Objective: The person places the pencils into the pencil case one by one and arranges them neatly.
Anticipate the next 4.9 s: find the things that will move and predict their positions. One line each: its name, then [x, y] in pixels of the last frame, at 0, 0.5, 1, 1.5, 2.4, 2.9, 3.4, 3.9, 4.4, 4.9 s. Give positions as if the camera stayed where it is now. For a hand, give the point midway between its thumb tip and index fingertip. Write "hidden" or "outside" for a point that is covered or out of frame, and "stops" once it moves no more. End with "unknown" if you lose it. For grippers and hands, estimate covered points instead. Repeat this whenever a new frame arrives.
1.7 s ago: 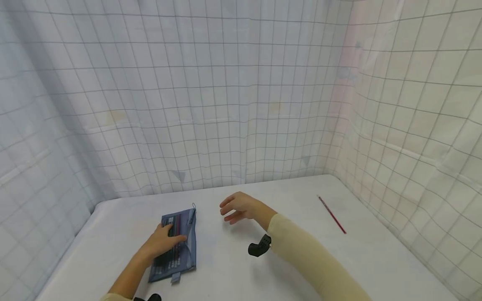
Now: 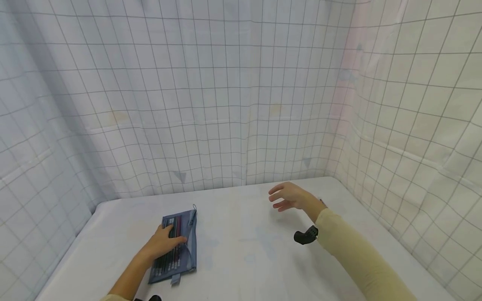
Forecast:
red pencil: [333, 217] [333, 217] [333, 217] [333, 217] [332, 217] [320, 211] [301, 210] [290, 212] [284, 212] [274, 214]
right hand: [262, 197] [283, 193] [303, 195] [318, 202] [318, 210] [307, 204] [290, 202] [279, 203] [273, 204] [263, 206]

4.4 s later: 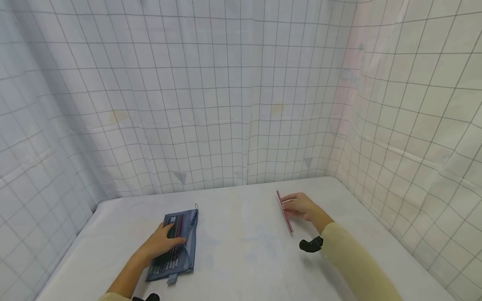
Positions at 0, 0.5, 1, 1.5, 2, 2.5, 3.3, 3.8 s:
red pencil: [285, 212] [274, 214] [259, 217] [238, 219] [218, 228] [201, 236] hidden hidden
right hand: [273, 204] [263, 206] [248, 209] [227, 212] [207, 221] [191, 229] [181, 228] [185, 221]

